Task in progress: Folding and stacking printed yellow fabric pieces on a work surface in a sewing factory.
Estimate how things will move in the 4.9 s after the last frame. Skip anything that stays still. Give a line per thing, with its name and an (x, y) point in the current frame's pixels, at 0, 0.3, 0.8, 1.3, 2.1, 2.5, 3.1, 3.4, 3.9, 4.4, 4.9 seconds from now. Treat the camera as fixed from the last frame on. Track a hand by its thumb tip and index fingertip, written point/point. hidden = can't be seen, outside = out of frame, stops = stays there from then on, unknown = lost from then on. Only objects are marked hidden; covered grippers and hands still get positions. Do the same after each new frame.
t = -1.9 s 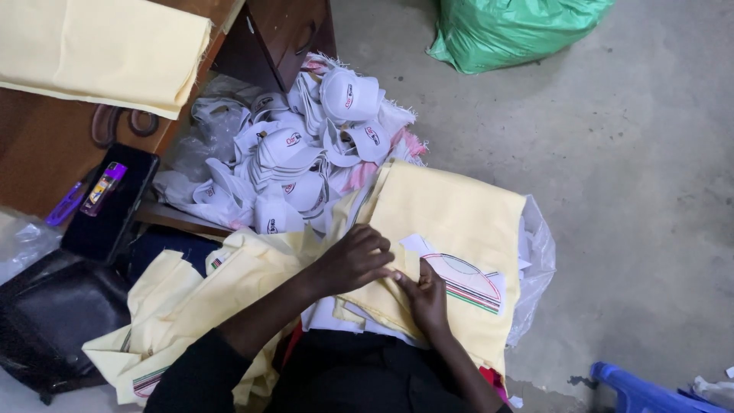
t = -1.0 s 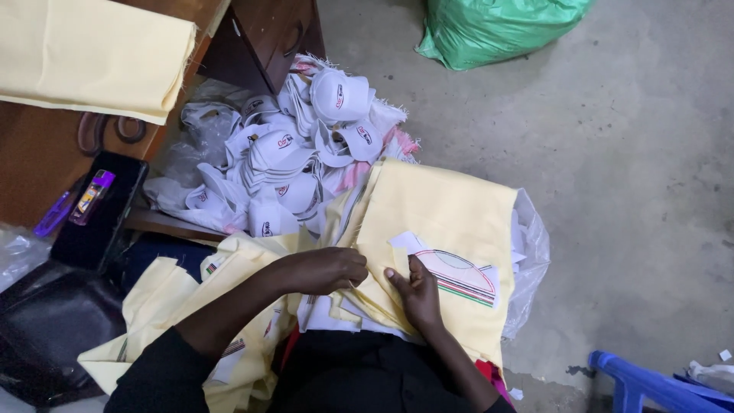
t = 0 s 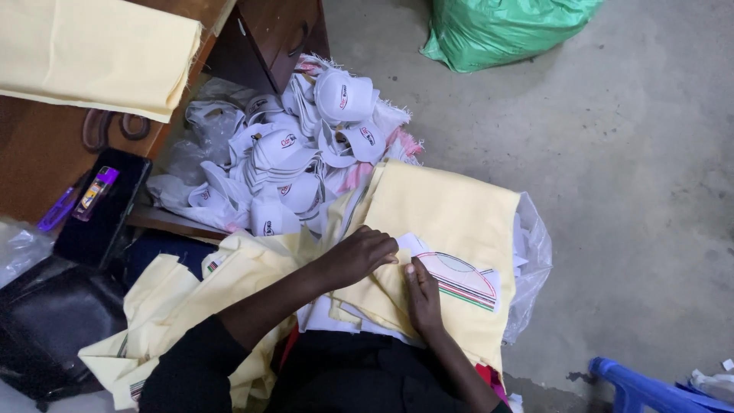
printed yellow fabric piece: (220, 296) (220, 296) (220, 296) (220, 296) (220, 296) (220, 296) (220, 296) (220, 296) (220, 296) (207, 329) (218, 320)
left hand: (394, 260)/(398, 253) (380, 289)/(381, 280) (360, 295)/(356, 290) (386, 275)/(378, 269) (352, 289)/(349, 287) (392, 268)/(385, 262) (345, 306)/(345, 302) (361, 293)/(357, 288) (405, 259)/(409, 255) (263, 300)/(261, 299) (268, 255)/(265, 245)
right hand: (411, 269)/(402, 271) (397, 274)/(407, 277) (395, 273)/(404, 273) (403, 268)/(396, 276) (396, 271)/(404, 277) (381, 286)/(393, 272) (404, 265)/(404, 264) (403, 267)/(403, 265) (385, 285)/(398, 260) (363, 311)/(348, 297) (352, 316)/(347, 283)

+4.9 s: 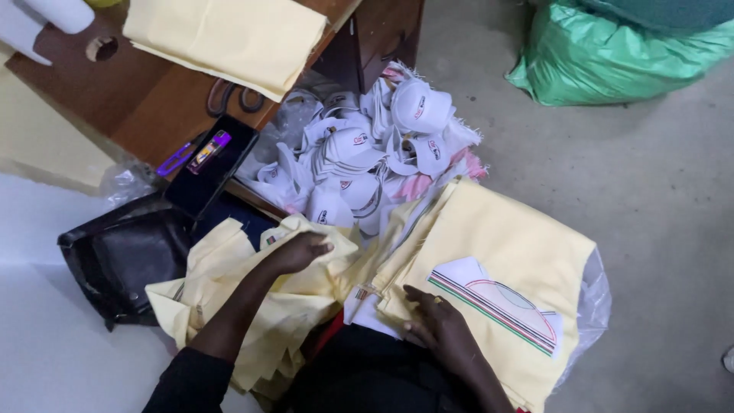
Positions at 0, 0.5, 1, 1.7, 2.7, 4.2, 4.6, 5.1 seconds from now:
stack of printed yellow fabric pieces: (495, 287) (538, 334) (538, 334) (538, 334) (525, 288) (525, 287) (542, 287) (526, 282)
printed yellow fabric piece: (284, 293) (549, 260) (679, 323) (509, 269) (508, 285) (510, 286) hidden hidden
left hand: (333, 244)/(329, 234) (576, 301)/(616, 294) (462, 289)/(482, 284) (453, 265)/(447, 250) (452, 210)/(444, 191) (414, 288)/(412, 265) (432, 281)/(433, 255) (401, 312)/(413, 307)
right hand: (405, 323)/(406, 289) (549, 284)/(563, 258) outside (516, 165)/(512, 150) (557, 320)/(571, 315) (550, 380)/(579, 370) (417, 304)/(441, 279) (459, 279)/(444, 281)

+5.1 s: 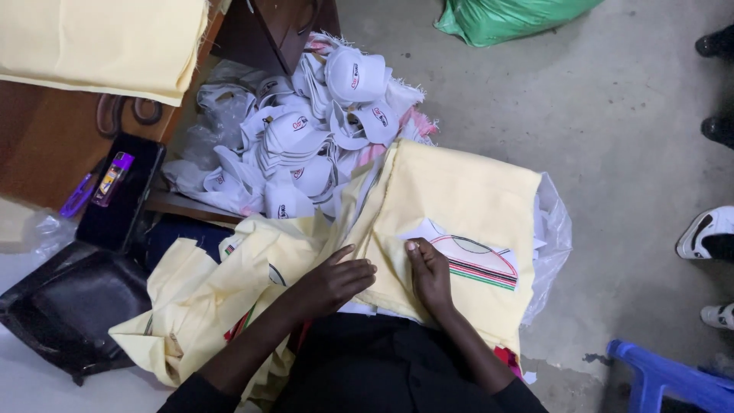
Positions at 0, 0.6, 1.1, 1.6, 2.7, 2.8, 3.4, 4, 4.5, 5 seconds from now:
left hand: (363, 289)/(374, 282) (371, 279)/(370, 275) (387, 280)/(384, 273) (405, 254)/(399, 250) (384, 293)/(385, 279) (374, 299)/(377, 288) (392, 271)/(384, 268) (402, 261)/(400, 256) (389, 283)/(392, 272) (370, 294)/(373, 289)
right hand: (414, 242)/(401, 248) (411, 246)/(399, 251) (409, 246)/(398, 253) (390, 265)/(400, 236) (397, 251)/(394, 251) (402, 250)/(397, 250) (400, 249)/(393, 251) (406, 248)/(395, 252) stops

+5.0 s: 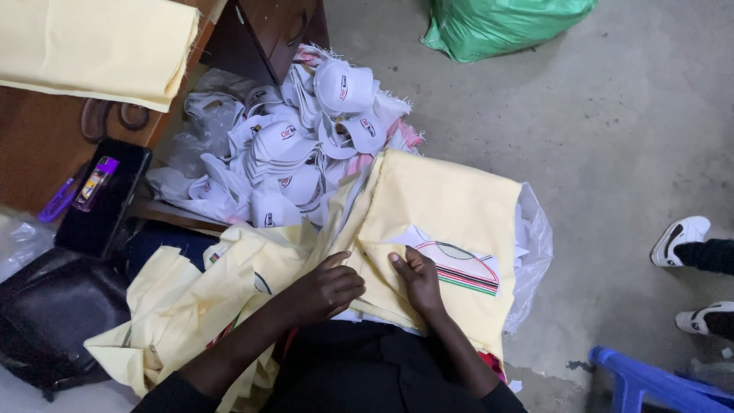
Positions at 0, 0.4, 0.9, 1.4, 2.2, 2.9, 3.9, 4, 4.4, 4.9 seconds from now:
left hand: (358, 298)/(361, 293) (376, 276)/(377, 272) (370, 283)/(371, 273) (355, 280)/(350, 278) (385, 262)/(376, 257) (353, 287)/(357, 282) (398, 262)/(385, 253) (402, 258)/(389, 252) (383, 296)/(380, 280) (369, 285)/(364, 281)

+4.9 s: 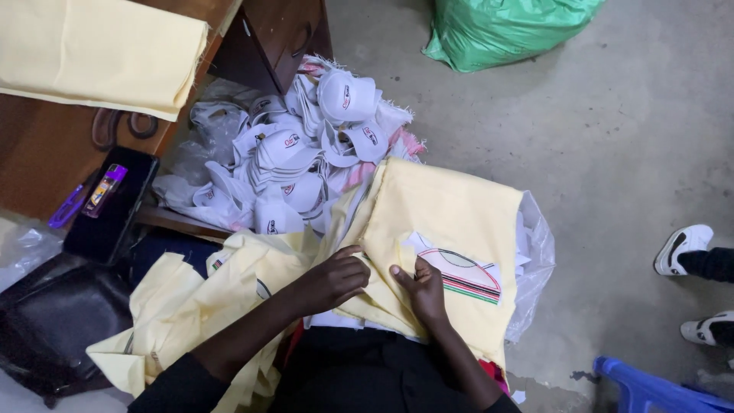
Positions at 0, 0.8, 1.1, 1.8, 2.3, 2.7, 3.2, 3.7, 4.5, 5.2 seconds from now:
stack of printed yellow fabric pieces: (438, 252) (438, 252) (437, 252) (437, 253) (438, 251) (440, 252) (443, 250) (452, 223) (434, 263) (428, 249)
left hand: (369, 292)/(365, 287) (393, 262)/(388, 255) (374, 306)/(373, 297) (408, 266)/(395, 260) (353, 303)/(355, 300) (392, 274)/(381, 270) (379, 272)/(400, 251) (403, 211)/(408, 204) (367, 269)/(363, 246) (361, 280)/(357, 251)
right hand: (388, 263)/(395, 266) (387, 273)/(396, 274) (393, 261)/(398, 268) (396, 279)/(404, 277) (404, 263)/(406, 268) (406, 261)/(397, 272) (386, 274)/(408, 290) (521, 302)/(516, 264) (499, 333)/(498, 332) (473, 327)/(497, 304)

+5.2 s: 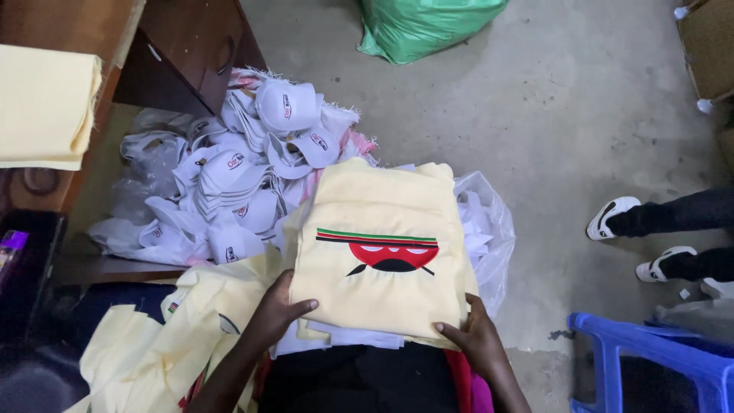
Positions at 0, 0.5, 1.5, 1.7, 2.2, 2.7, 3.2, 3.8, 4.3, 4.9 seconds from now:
stack of printed yellow fabric pieces: (381, 255) (386, 289) (396, 246) (400, 244) (391, 259) outside outside outside stops
printed yellow fabric piece: (206, 321) (206, 321) (206, 321) (206, 321) (206, 321) (206, 321) (206, 321) (200, 379) (113, 375) (163, 349)
left hand: (317, 301)/(310, 271) (279, 378)/(317, 315) (343, 228)/(320, 219) (338, 240)/(317, 262) (360, 261)/(353, 238) outside outside (252, 339)/(223, 322) (67, 411)/(89, 384) (299, 284)/(297, 292)
right hand: (436, 324)/(457, 295) (470, 402)/(454, 345) (464, 234)/(479, 238) (468, 261)/(468, 262) (420, 287)/(426, 249) (390, 265)/(382, 237) (386, 277)/(382, 258) (358, 298)/(356, 262) (357, 302)/(356, 266) (378, 350)/(372, 290)

